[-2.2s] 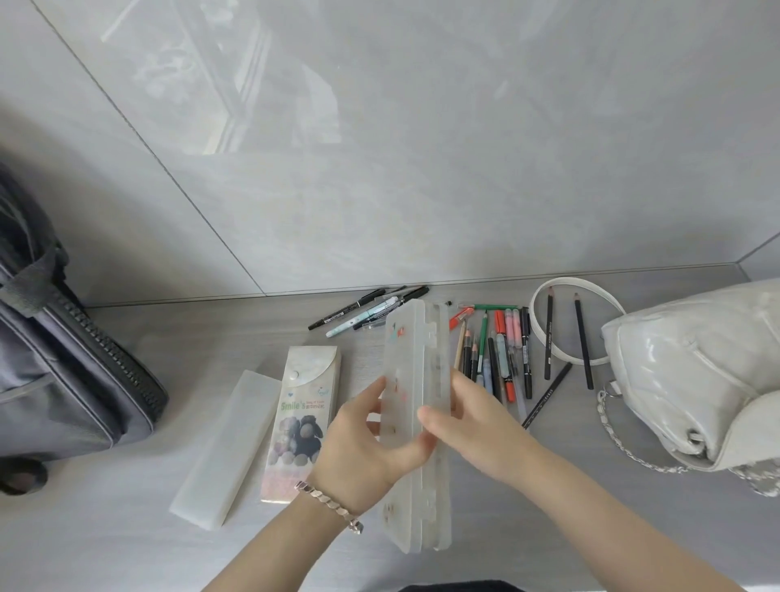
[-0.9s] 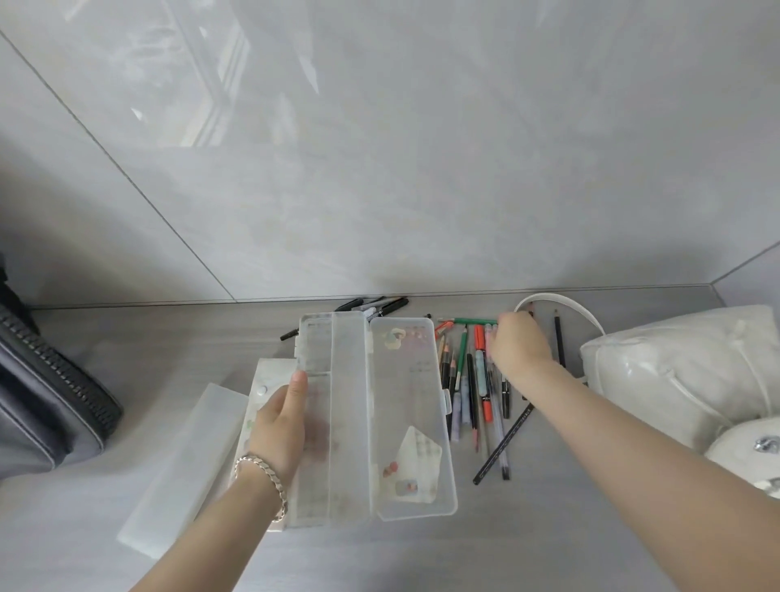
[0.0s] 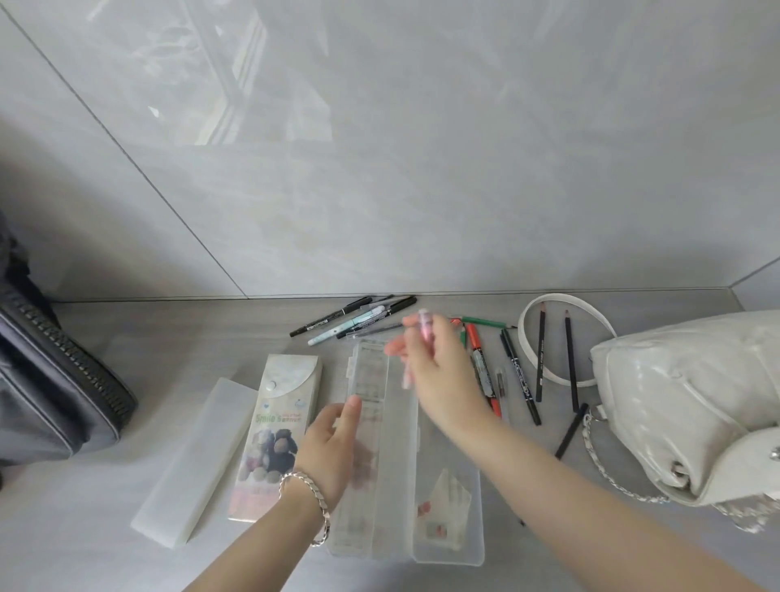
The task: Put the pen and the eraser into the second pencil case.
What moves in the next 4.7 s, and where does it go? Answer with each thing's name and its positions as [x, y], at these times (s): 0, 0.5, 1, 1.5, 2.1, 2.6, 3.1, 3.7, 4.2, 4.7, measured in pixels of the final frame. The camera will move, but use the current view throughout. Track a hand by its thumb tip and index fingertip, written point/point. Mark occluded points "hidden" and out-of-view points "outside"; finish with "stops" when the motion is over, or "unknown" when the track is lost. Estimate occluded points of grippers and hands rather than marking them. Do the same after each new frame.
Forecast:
clear double-sided pencil case: [408, 454] [426, 488] [419, 480] [422, 483] [417, 472] [396, 456] [338, 446] [389, 451] [394, 461] [334, 450]
short pink marker: [409, 366] [401, 375] [393, 382] hidden hidden [374, 368] [297, 365] [336, 375] [355, 378] [270, 381]
short pink marker: [427, 327] [405, 354] [431, 330] [406, 363] [410, 350] [384, 370] [307, 366] [345, 375] [366, 379] [281, 381]
orange and black eraser: hidden [407, 337] [407, 337] [407, 337] [407, 337] [403, 333] [410, 312] [342, 433] [354, 429] [285, 430]
left hand: [356, 391]/[365, 419] [378, 407]/[384, 429] [372, 402]/[379, 423] [381, 407]/[388, 425] [378, 394]/[387, 405] [357, 388]/[365, 410] [287, 385]/[301, 411] [318, 396]/[341, 403] [334, 400]/[358, 416] [257, 405]/[283, 443]
right hand: [407, 326]/[399, 325] [410, 355]/[402, 353] [414, 326]/[408, 347] [404, 365]/[396, 350] [398, 380]/[398, 364] [402, 332]/[398, 337] [401, 321]/[406, 302] [349, 449]/[330, 408] [343, 454]/[340, 430] [472, 410]/[467, 387]

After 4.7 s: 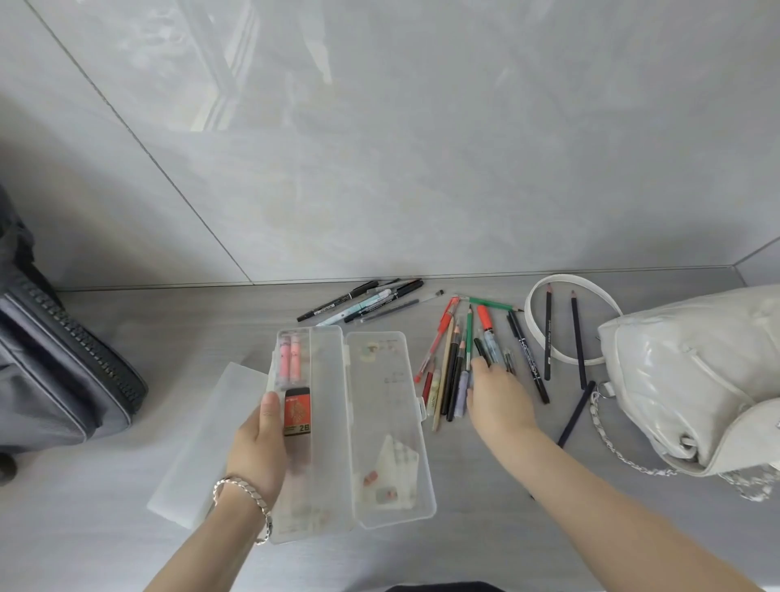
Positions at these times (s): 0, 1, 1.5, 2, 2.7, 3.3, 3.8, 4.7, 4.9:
clear double-sided pencil case: [347, 430] [413, 455] [429, 466] [404, 411] [350, 383] [349, 410] [350, 419] [369, 390] [374, 390]
short pink marker: [284, 360] [377, 368] [357, 357] [337, 345] [283, 331] [290, 345] [296, 353] [304, 342] [309, 339]
short pink marker: [295, 360] [387, 369] [413, 381] [347, 342] [294, 328] [301, 342] [308, 351] [315, 338] [320, 337]
orange and black eraser: [297, 411] [373, 423] [395, 429] [349, 396] [308, 377] [302, 394] [307, 404] [332, 390] [337, 388]
short purple marker: [462, 394] [409, 359] [403, 380] [326, 348] [272, 337] [279, 346] [285, 355] [292, 348] [298, 345]
short blue-grey marker: hidden [447, 339] [428, 343] [394, 385] [348, 441] [322, 467] [326, 477] [370, 459] [380, 455]
short yellow and green markers: [434, 391] [434, 391] [434, 391] [434, 391] [434, 391] [434, 391] [432, 385] [366, 442] [368, 464]
left hand: [269, 386]/[297, 423] [345, 392]/[368, 420] [377, 394]/[389, 422] [312, 373]/[342, 394] [276, 359]/[300, 368] [278, 371]/[300, 386] [281, 381]/[296, 391] [310, 367]/[327, 385] [319, 363]/[333, 380]
right hand: [480, 390]/[475, 369] [416, 346]/[436, 362] [393, 348]/[411, 357] [420, 333]/[393, 325] [363, 418]/[358, 370] [489, 353]/[493, 333] [429, 384]/[435, 371] [339, 434]/[331, 424] [366, 384]/[340, 379]

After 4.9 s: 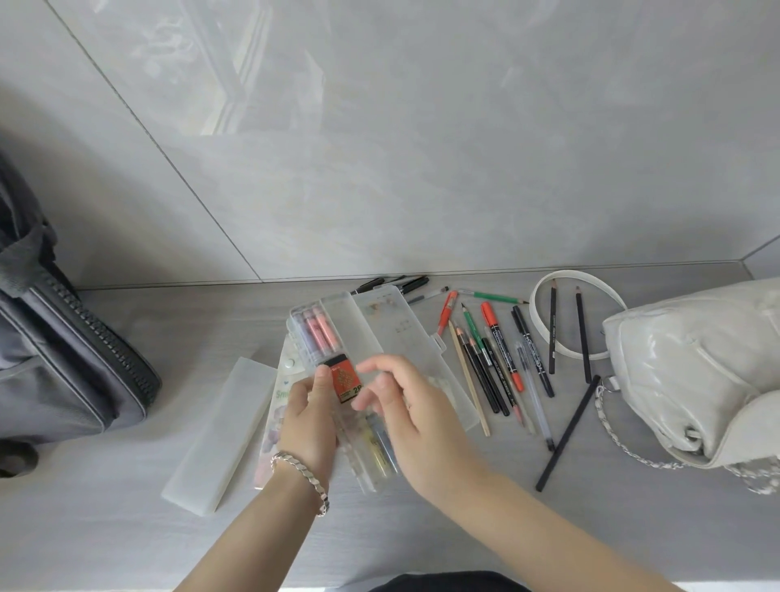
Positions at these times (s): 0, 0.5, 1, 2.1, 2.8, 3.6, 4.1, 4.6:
clear double-sided pencil case: [380, 381] [395, 380] [409, 388] [409, 404] [411, 410] [421, 418] [419, 413] [430, 419]
short pink marker: [317, 332] [328, 332] [364, 323] [355, 339] [355, 344] [374, 351] [367, 343] [378, 347]
short pink marker: [328, 330] [339, 329] [374, 323] [365, 338] [366, 343] [383, 350] [377, 341] [387, 346]
orange and black eraser: [344, 378] [357, 378] [375, 375] [364, 389] [366, 395] [385, 402] [382, 397] [387, 403]
short purple marker: [306, 337] [317, 337] [353, 327] [344, 341] [346, 346] [363, 353] [356, 346] [367, 349]
short blue-grey marker: [386, 444] [392, 451] [397, 458] [384, 467] [387, 476] [408, 487] [407, 484] [409, 492]
short yellow and green markers: [374, 452] [377, 455] [379, 459] [364, 470] [369, 480] [390, 490] [390, 488] [392, 495]
black twin-tip marker: [533, 350] [533, 350] [533, 350] [528, 360] [504, 357] [428, 342] [424, 357] [420, 434]
clear gel pen with black end: [535, 397] [535, 397] [535, 397] [535, 397] [516, 411] [439, 439] [424, 445] [439, 493]
left hand: [326, 354]/[340, 372] [338, 362]/[355, 376] [355, 355]/[372, 364] [345, 368]/[364, 377] [342, 372]/[364, 381] [362, 379]/[378, 385] [356, 373]/[380, 381] [365, 374]/[383, 383]
right hand: [372, 372]/[347, 368] [360, 431]/[346, 414] [413, 388]/[398, 386] [511, 382]/[527, 387] [494, 377]/[515, 384] [406, 346]/[413, 300] [406, 353]/[414, 323] [391, 377]/[384, 349]

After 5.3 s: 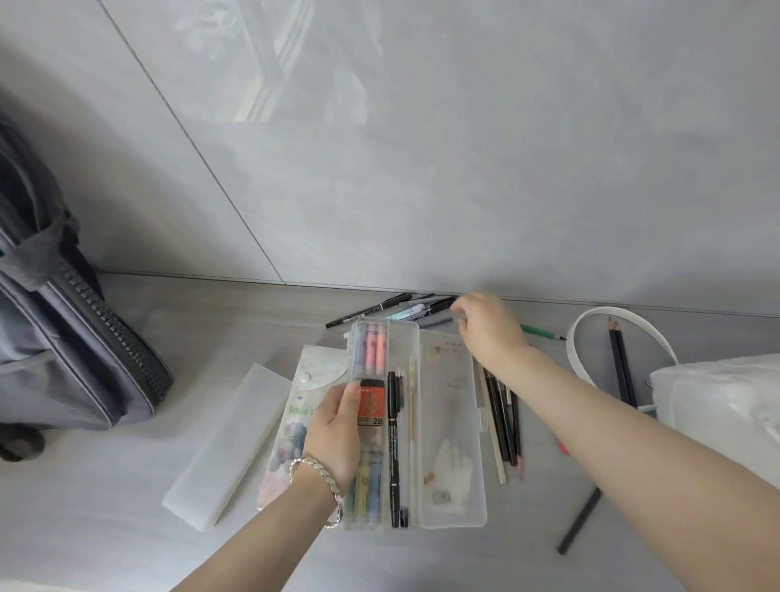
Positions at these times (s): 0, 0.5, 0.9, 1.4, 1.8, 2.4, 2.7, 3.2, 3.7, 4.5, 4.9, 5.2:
clear double-sided pencil case: [412, 425] [397, 424] [432, 443] [448, 465] [449, 478] [438, 458] [433, 447] [446, 466] [448, 454] [426, 466] [421, 456] [422, 480]
short pink marker: [370, 349] [350, 351] [383, 361] [395, 370] [401, 384] [382, 373] [378, 360] [402, 373] [384, 363] hidden hidden hidden
short pink marker: [380, 350] [360, 351] [393, 361] [407, 371] [413, 385] [392, 372] [390, 359] [414, 374] [395, 362] hidden hidden hidden
orange and black eraser: [372, 403] [353, 403] [384, 416] [397, 433] [402, 446] [386, 428] [385, 418] [399, 435] [387, 423] hidden hidden hidden
short purple marker: [360, 349] [339, 351] [372, 360] [383, 369] [389, 383] [370, 373] [366, 361] [390, 372] [372, 363] hidden hidden hidden
short blue-grey marker: [374, 486] [360, 485] [389, 510] [403, 539] [404, 554] [395, 526] [398, 518] [398, 540] [395, 527] hidden hidden hidden
short yellow and green markers: [360, 488] [345, 487] [373, 510] [384, 539] [386, 552] [377, 529] [379, 521] [378, 540] [376, 528] hidden hidden hidden
black twin-tip marker: [394, 449] [378, 446] [409, 467] [421, 489] [423, 504] [411, 481] [412, 467] [419, 494] [413, 479] hidden hidden hidden
clear gel pen with black end: [403, 454] [388, 452] [422, 476] [434, 526] [431, 515] [426, 500] [432, 544] [431, 534] [428, 510] hidden hidden hidden
grey gel pen: [439, 321] [436, 316] [456, 409] [439, 467] [440, 480] [488, 466] [427, 423] [439, 471] [428, 455] hidden hidden hidden
left hand: [348, 375]/[368, 383] [331, 379]/[352, 385] [360, 388]/[381, 396] [373, 401]/[397, 409] [379, 412]/[404, 423] [363, 402]/[389, 418] [358, 391]/[386, 406] [379, 400]/[401, 411] [368, 392]/[382, 388] [398, 406]/[418, 423] [432, 402]/[413, 388] [420, 413]/[415, 414]
right hand: [467, 314]/[453, 306] [453, 310]/[452, 307] [455, 359]/[458, 389] [417, 416]/[435, 366] [424, 419]/[434, 384] [465, 437]/[479, 390] [411, 504]/[404, 471] [430, 388]/[436, 367] [550, 387]/[527, 393] [424, 453]/[429, 421] [409, 465]/[418, 404] [421, 446]/[428, 396]

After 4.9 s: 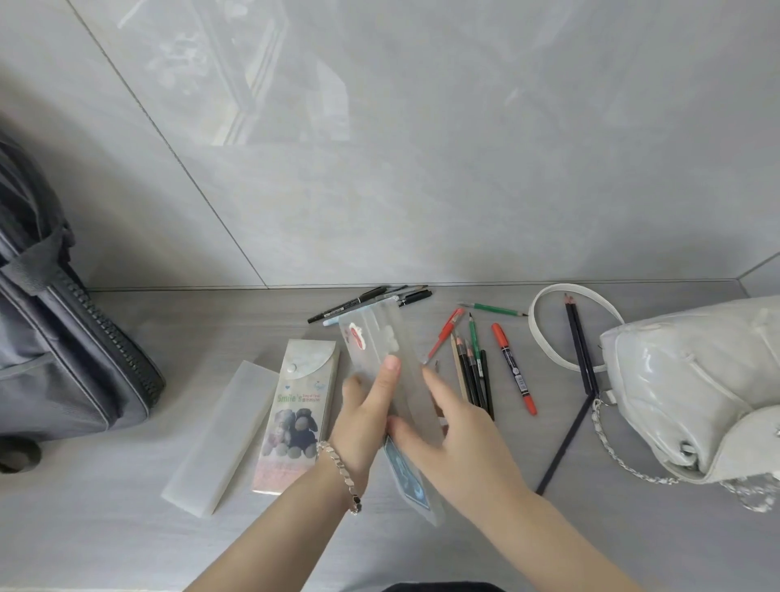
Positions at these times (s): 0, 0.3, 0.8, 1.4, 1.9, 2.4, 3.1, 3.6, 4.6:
clear double-sided pencil case: [396, 409] [400, 433] [393, 428] [389, 409] [372, 426] [349, 423] [373, 414] [380, 405] [348, 415]
orange and black eraser: hidden hidden hidden [361, 403] [354, 411] [334, 407] hidden hidden hidden
black twin-tip marker: hidden hidden hidden hidden [333, 446] [312, 443] hidden hidden hidden
red twin-tip marker: [514, 369] [514, 369] [514, 369] [514, 369] [507, 353] [428, 311] [359, 329] [351, 350] [332, 409]
red gel pen: [444, 334] [444, 334] [444, 334] [444, 334] [444, 334] [413, 288] [360, 369] [343, 308] [315, 358]
light blue pen: [361, 309] [361, 309] [361, 309] [361, 309] [361, 309] [361, 309] [361, 309] [361, 309] [379, 328]
black twin-tip marker: [412, 297] [412, 297] [412, 297] [412, 297] [412, 297] [412, 297] [412, 297] [412, 297] [427, 318]
left hand: [399, 356]/[389, 361] [392, 371]/[392, 384] [362, 369]/[405, 374] [327, 382]/[371, 394] [323, 347]/[340, 364] [289, 346]/[308, 373] [324, 342]/[354, 368] [320, 338]/[348, 354] [292, 340]/[313, 369]
right hand: [384, 413]/[388, 362] [395, 399]/[401, 361] [373, 414]/[408, 356] [460, 367]/[429, 376] [496, 341]/[507, 332] [436, 331]/[441, 309] [358, 337]/[336, 301] [346, 388]/[346, 378] [423, 324]/[408, 318]

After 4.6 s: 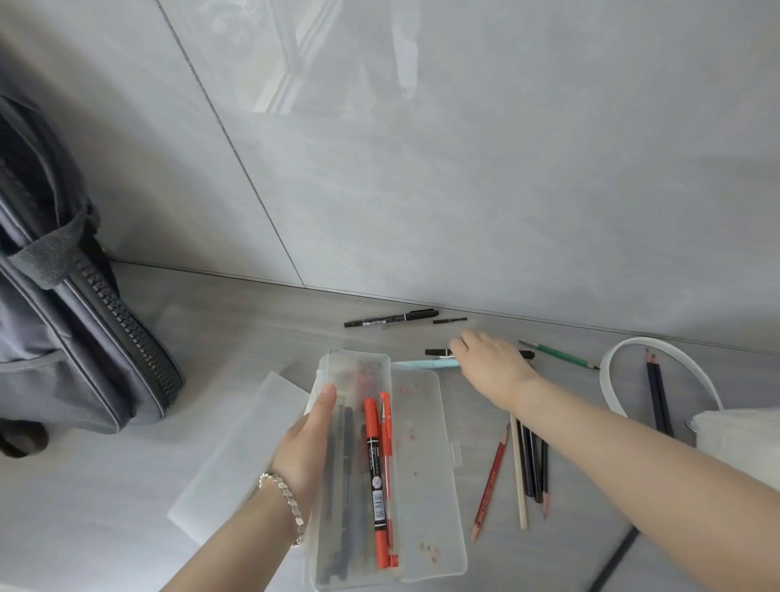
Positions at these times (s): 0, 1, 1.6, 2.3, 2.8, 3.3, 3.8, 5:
clear double-sided pencil case: [385, 470] [450, 505] [444, 497] [440, 497] [438, 497] [445, 487] [391, 440] [476, 486]
red twin-tip marker: [377, 482] [440, 517] [446, 530] [431, 528] [421, 526] [436, 559] [369, 458] [459, 526]
red gel pen: [390, 476] [483, 584] [478, 485] [468, 482] [461, 479] outside [389, 442] [522, 563]
light blue pen: [429, 364] [447, 529] [451, 520] [432, 473] [418, 442] [446, 570] [381, 453] [467, 509]
black twin-tip marker: [480, 354] [501, 402] [450, 484] [417, 569] [407, 526] [417, 526] [356, 462] [441, 512]
black twin-tip marker: [391, 319] [391, 319] [391, 319] [391, 319] [391, 319] [391, 319] [385, 319] [443, 591]
left hand: [334, 375]/[347, 398] [383, 407]/[392, 424] [381, 412]/[413, 441] unknown
right hand: [474, 360]/[458, 349] [508, 413]/[444, 368] [432, 475]/[440, 447] [401, 518]/[369, 521] [417, 514]/[373, 477] [394, 476]/[398, 430] [414, 314]/[401, 308] [443, 525]/[409, 511]

